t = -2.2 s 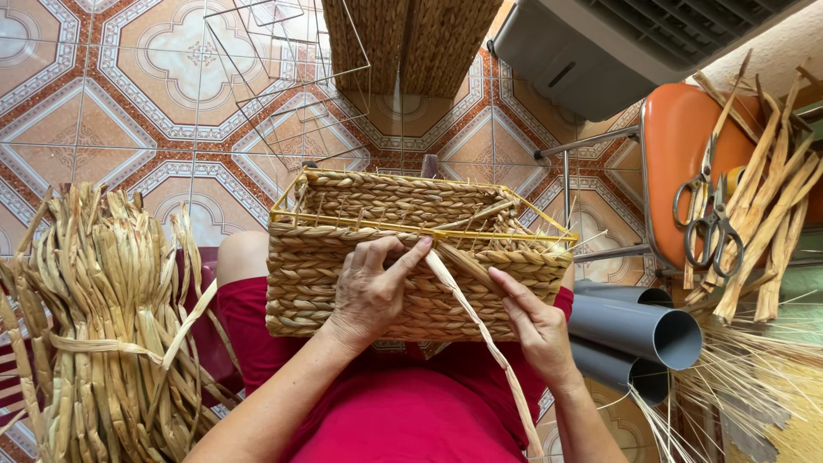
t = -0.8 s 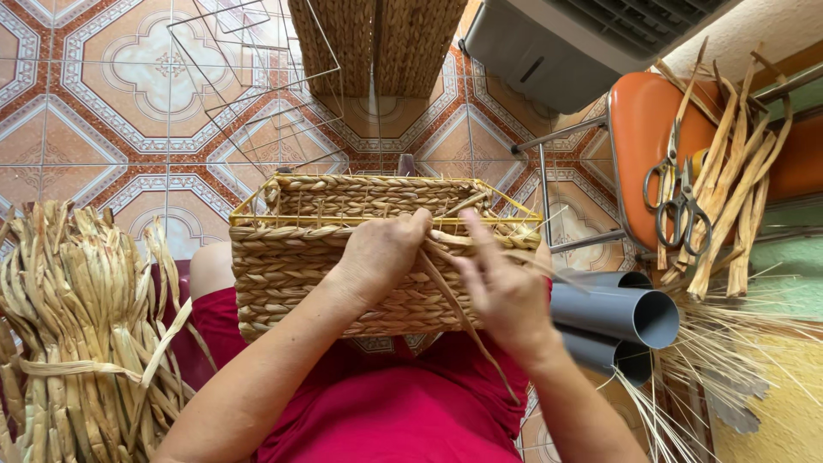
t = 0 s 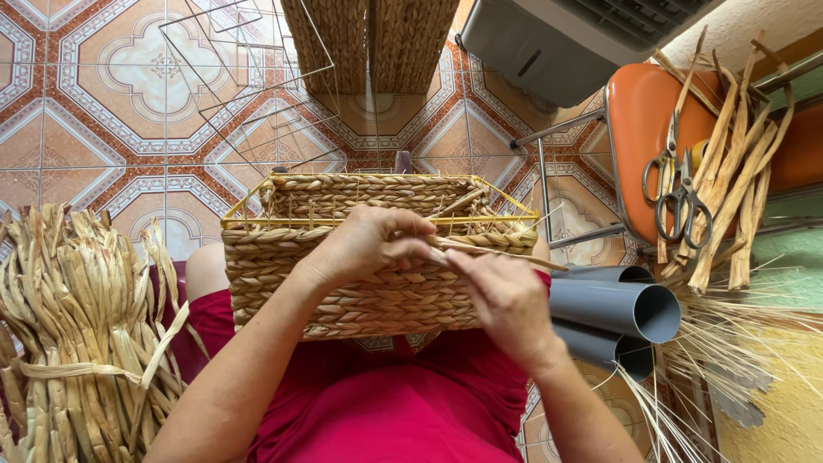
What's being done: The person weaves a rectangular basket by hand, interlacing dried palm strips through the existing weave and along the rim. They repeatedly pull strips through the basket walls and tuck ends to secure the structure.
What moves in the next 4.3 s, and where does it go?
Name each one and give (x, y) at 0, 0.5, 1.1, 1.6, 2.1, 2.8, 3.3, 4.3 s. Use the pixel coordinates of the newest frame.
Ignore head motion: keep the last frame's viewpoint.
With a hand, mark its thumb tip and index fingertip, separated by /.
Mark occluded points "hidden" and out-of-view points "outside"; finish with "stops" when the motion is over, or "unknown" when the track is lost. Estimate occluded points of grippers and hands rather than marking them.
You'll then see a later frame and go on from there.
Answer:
thin tapered palm strip: (495, 255) (516, 283) (454, 250) (462, 238) (498, 194) (476, 315) (501, 236) (586, 226)
left hand: (423, 247)/(431, 235) (420, 241)/(422, 230) (441, 243)/(446, 237) (429, 236)/(427, 214) (446, 232)/(438, 230) (455, 238)/(459, 235) (450, 232)/(448, 223) (458, 241)/(459, 230)
right hand: (456, 271)/(445, 245) (441, 238)/(438, 223) (454, 266)/(462, 246) (485, 252)/(492, 242) (467, 256)/(465, 243) (510, 247)/(516, 238) (459, 283)/(477, 254) (483, 256)/(498, 231)

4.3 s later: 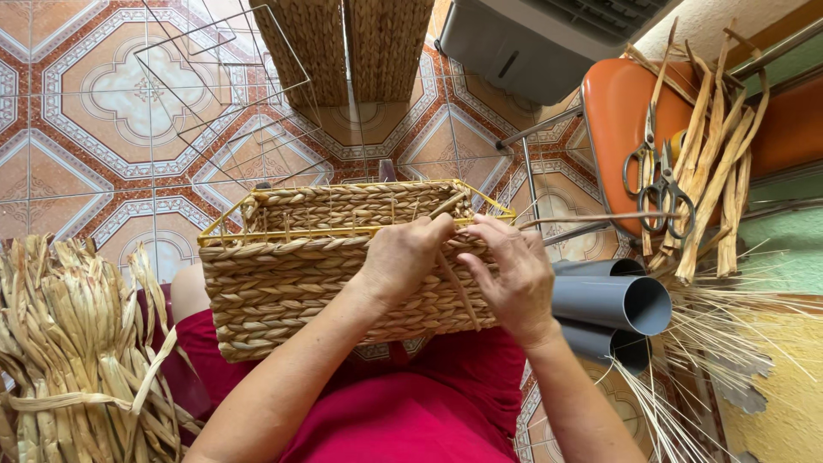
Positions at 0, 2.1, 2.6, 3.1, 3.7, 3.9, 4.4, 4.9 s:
rectangular woven basket: (356, 268) hidden hidden (415, 257) (410, 260) (410, 261) (407, 264) (367, 276)
thin tapered palm strip: (566, 220) hidden hidden (522, 236) (504, 235) (502, 235) (496, 235) (517, 254)
long dried palm strip: hidden outside outside (7, 382) outside (10, 365) outside outside
left hand: (442, 242)/(442, 231) (66, 402)/(64, 408) (34, 462)/outside (45, 397)/(43, 404) (39, 394)/(10, 385) (72, 379)/(55, 388) outside outside

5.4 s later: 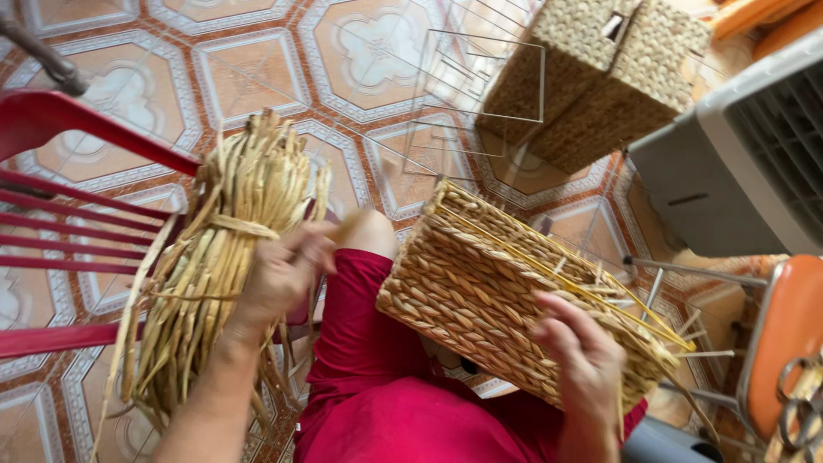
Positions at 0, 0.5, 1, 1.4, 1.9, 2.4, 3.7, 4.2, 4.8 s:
rectangular woven basket: (521, 296) (541, 309) (533, 306) (531, 306) (534, 306) (529, 304) stops
thin tapered palm strip: (688, 399) (688, 399) (681, 386) (705, 416) (708, 418) (705, 417) (682, 395) (712, 457) hidden
long dried palm strip: (337, 234) (579, 383) (614, 364) (643, 349) (645, 351) (644, 350) (650, 361) (660, 426) (622, 411)
left hand: (325, 241)/(338, 230) (522, 392)/(531, 379) (604, 351)/(619, 338) (630, 339)/(640, 338) (629, 355)/(649, 336) (623, 340)/(630, 330) (627, 323)/(626, 313) (632, 342)/(631, 337) (633, 337)/(635, 332)
right hand: (555, 321)/(550, 295) (691, 389)/(683, 379) unknown

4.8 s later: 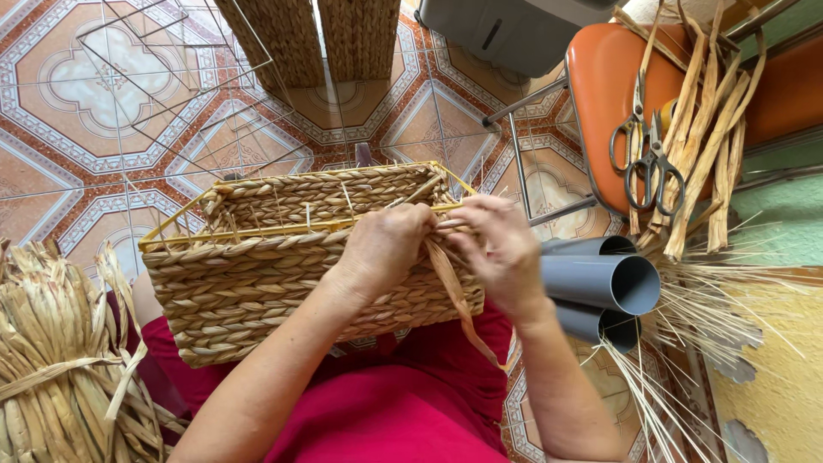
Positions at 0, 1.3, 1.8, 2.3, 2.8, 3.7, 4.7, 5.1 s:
long dried palm strip: (457, 296) (511, 207) (506, 235) (464, 230) (473, 234) (475, 240) (491, 255) (487, 267)
left hand: (428, 226)/(428, 221) (438, 227)/(430, 224) (431, 237)/(440, 228) (438, 222)/(437, 221) (446, 219)/(449, 220) (455, 227)/(447, 224) (463, 217)/(467, 201) (462, 231)/(464, 208)
right hand: (454, 236)/(459, 222) (472, 238)/(460, 213) (471, 231)/(464, 209) (464, 249)/(462, 235) (500, 239)/(498, 239) (489, 229)/(490, 218) (494, 221)/(498, 220) (509, 251)/(504, 244)

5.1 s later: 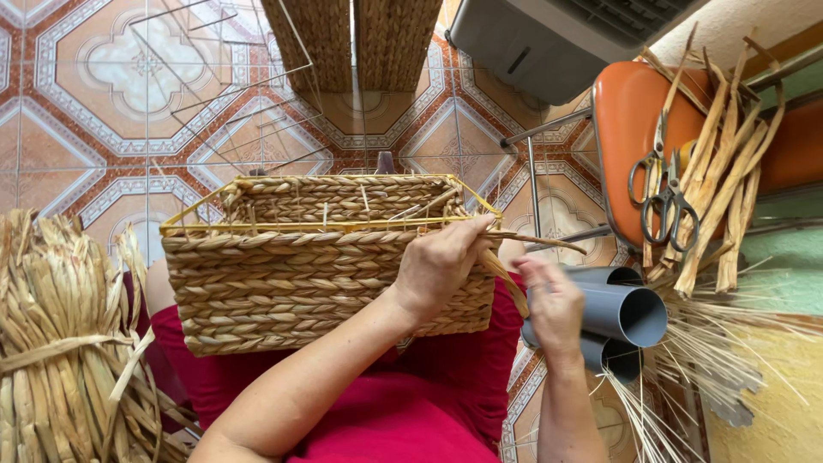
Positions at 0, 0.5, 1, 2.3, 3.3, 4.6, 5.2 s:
long dried palm strip: (505, 277) (540, 215) (489, 245) (447, 278) (531, 244) (620, 214) (618, 216)
left hand: (483, 239)/(487, 216) (499, 242)/(491, 234) (479, 261)/(482, 250) (476, 230)/(477, 201) (463, 199)/(475, 184) (486, 212)/(499, 202) (500, 218)/(496, 206)
right hand: (526, 263)/(522, 255) (578, 200)/(586, 192) (489, 238)/(488, 221) (529, 207)/(520, 205) (611, 243)/(606, 236) (542, 215)/(534, 208) (530, 210)/(523, 203)

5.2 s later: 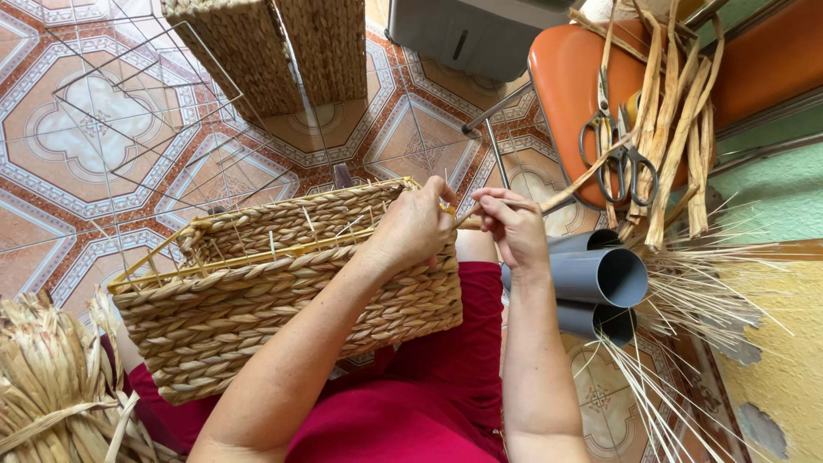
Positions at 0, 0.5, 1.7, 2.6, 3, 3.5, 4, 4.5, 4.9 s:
rectangular woven basket: (289, 289) (273, 291) (329, 322) (286, 354) (318, 320) (330, 313) stops
long dried palm strip: (572, 189) (452, 203) (343, 433) (331, 454) (339, 432) (329, 430) stops
wide dried palm strip: hidden hidden hidden hidden hidden (28, 455) outside outside outside
left hand: (449, 213)/(445, 202) (426, 200)/(419, 188) outside outside (157, 462)/(159, 449) (65, 449)/(48, 460) outside outside outside
right hand: (482, 200)/(475, 193) (497, 213)/(498, 199) (456, 362)/(468, 315) outside/(234, 452) (323, 410)/(308, 395) (405, 380)/(388, 362) (359, 438)/(340, 418) outside/(352, 397) (505, 352)/(496, 335)

